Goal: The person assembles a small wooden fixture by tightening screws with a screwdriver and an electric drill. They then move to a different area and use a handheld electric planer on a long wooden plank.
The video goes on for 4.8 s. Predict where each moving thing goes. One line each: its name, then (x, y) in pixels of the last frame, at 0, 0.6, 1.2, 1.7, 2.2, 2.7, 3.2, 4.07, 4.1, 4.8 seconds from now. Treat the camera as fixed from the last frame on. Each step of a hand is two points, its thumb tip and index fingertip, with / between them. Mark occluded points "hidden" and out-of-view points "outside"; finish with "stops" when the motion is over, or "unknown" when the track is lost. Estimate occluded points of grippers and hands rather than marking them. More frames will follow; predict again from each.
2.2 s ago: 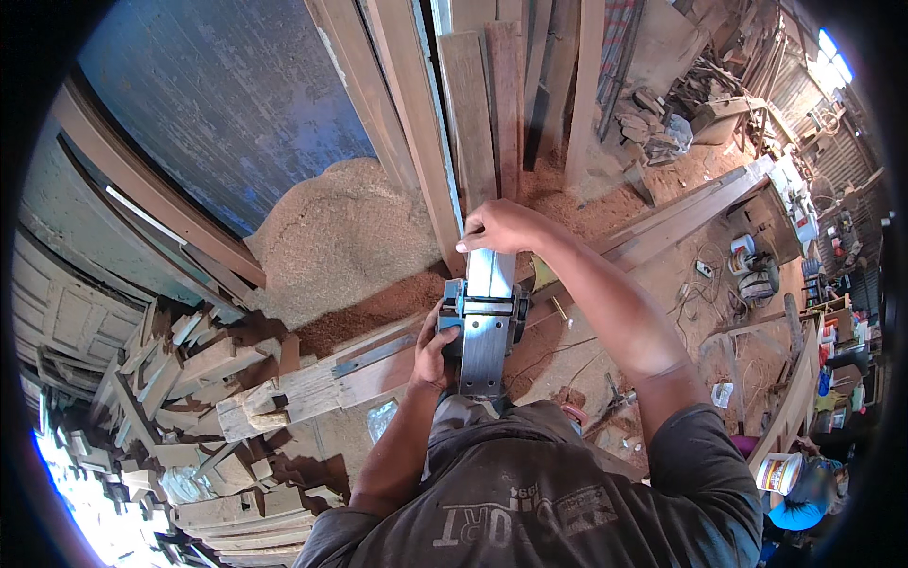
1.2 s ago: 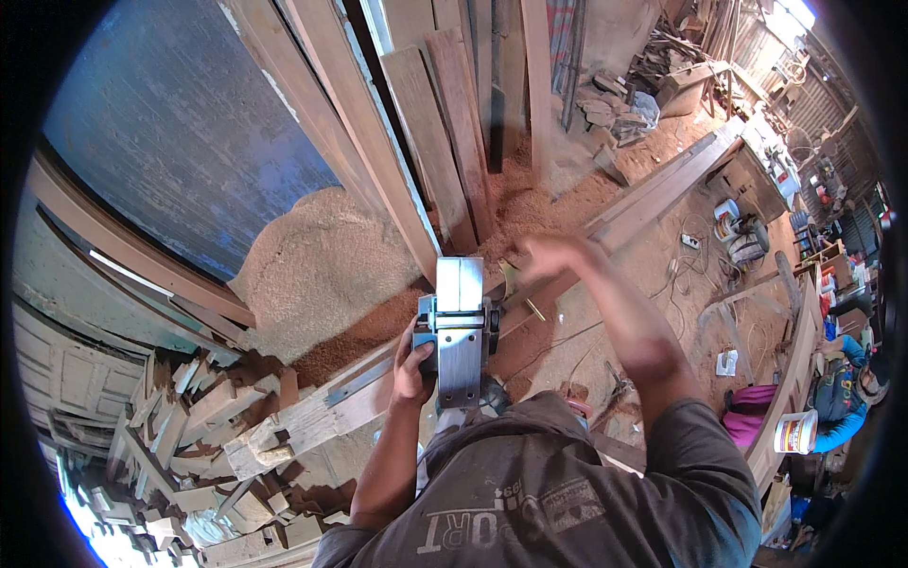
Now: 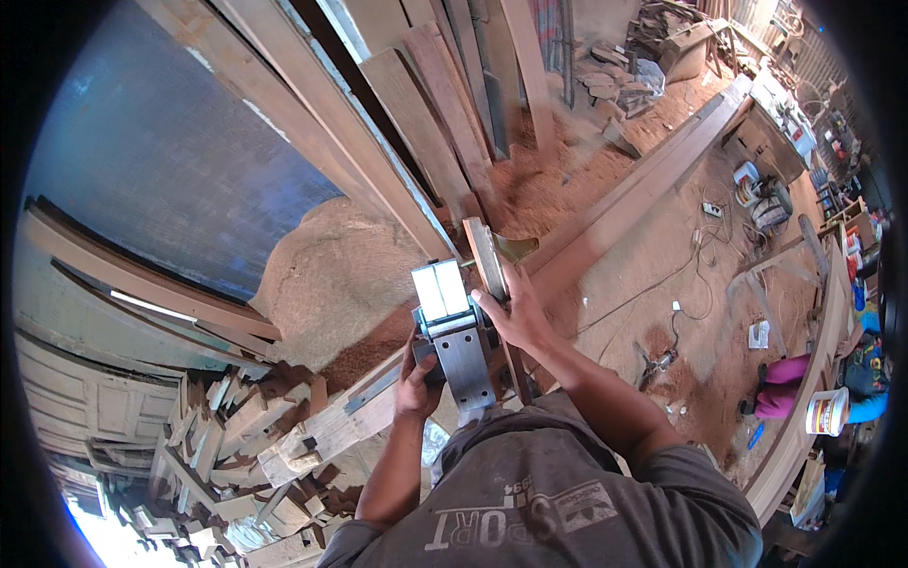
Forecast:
electric hand planer: (453, 335) (440, 330) (440, 326) (446, 327) (453, 327) (459, 326) (463, 322) stops
wooden guide fence with bolts: (498, 305) (485, 299) (485, 302) (484, 293) (488, 290) (490, 291) (497, 292) (480, 303) (481, 302) (493, 300)
left hand: (433, 360)/(422, 326) (407, 251)/(421, 251) (411, 252)/(421, 246) (417, 248)/(424, 251) (414, 243)/(428, 246) (437, 285)/(437, 276) (442, 284)/(439, 273) (446, 284)/(438, 276) stops
right hand: (478, 295)/(498, 248) (459, 312)/(473, 252) (461, 309)/(474, 249) (464, 307)/(474, 250) (472, 302)/(479, 251) (479, 282)/(487, 249) (476, 268)/(488, 254) (468, 275)/(479, 268) (467, 274)/(478, 267) (455, 247)/(480, 232)

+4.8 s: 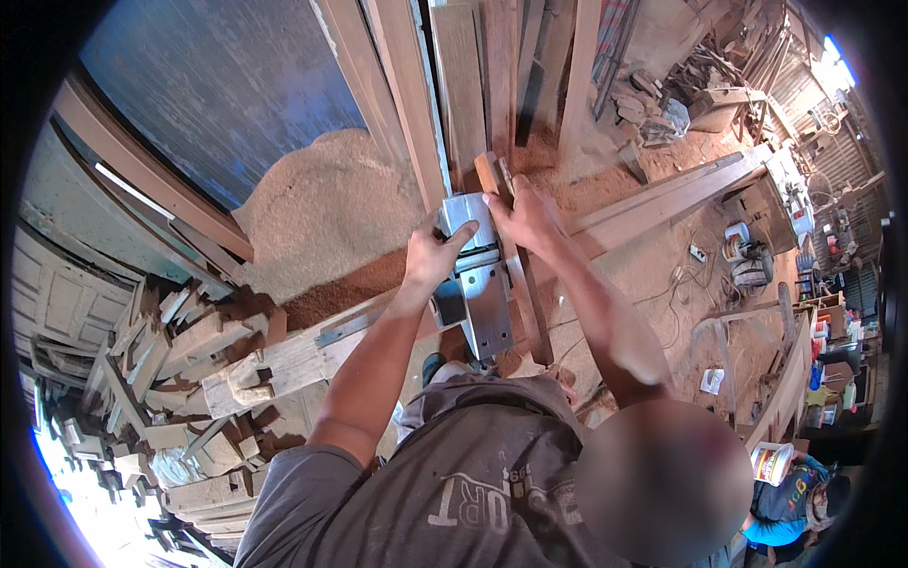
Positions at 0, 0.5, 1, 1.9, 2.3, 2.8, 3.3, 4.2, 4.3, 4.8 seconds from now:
wooden guide fence with bolts: (514, 256) (504, 252) (508, 252) (517, 250) (524, 249) (523, 252) (504, 254) (501, 250) stops
left hand: (473, 225)/(457, 217) (471, 224)/(455, 215) (473, 225)/(455, 216) (484, 220)/(453, 214) (489, 219)/(453, 211) (489, 221)/(456, 211) (436, 198)/(450, 192) (444, 191)/(451, 188) (442, 185)/(451, 184) (456, 227)/(434, 217)
right hand: (489, 196)/(513, 191) (480, 196)/(504, 194) (486, 196)/(511, 194) (493, 193)/(510, 187) (498, 186)/(514, 186) (503, 190)/(517, 192) (483, 202)/(500, 195) (473, 205)/(491, 197) (471, 205)/(490, 196) (462, 199)/(486, 189)

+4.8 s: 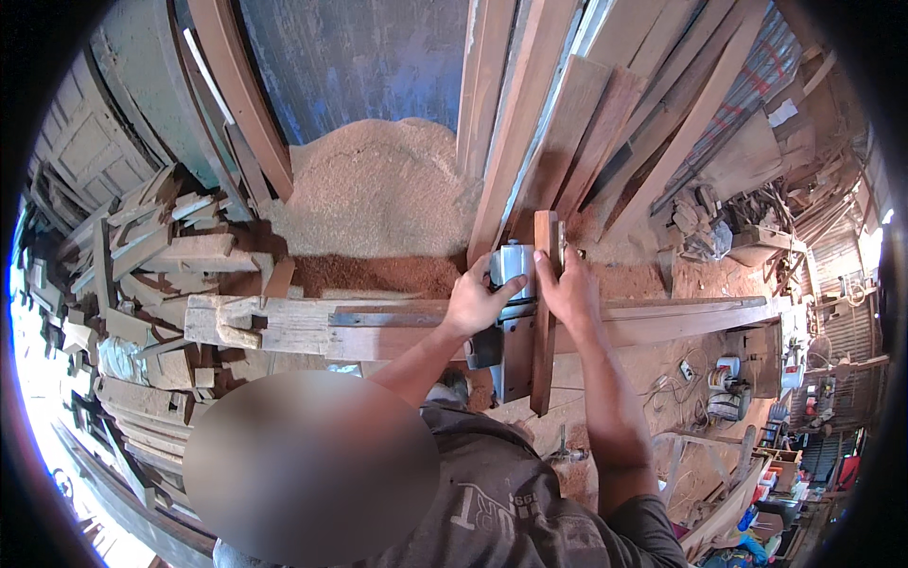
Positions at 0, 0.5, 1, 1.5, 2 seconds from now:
wooden guide fence with bolts: (545, 311) (553, 314) (544, 315) (537, 314) (523, 332)
left hand: (523, 279)/(502, 257) (529, 283)/(513, 262) (533, 284)/(516, 265) (520, 279)/(512, 270) (499, 272)/(500, 264)
right hand: (538, 254)/(559, 253) (549, 261)/(565, 260) (543, 262)/(557, 258) (537, 261)/(549, 260) (511, 258)/(525, 255)

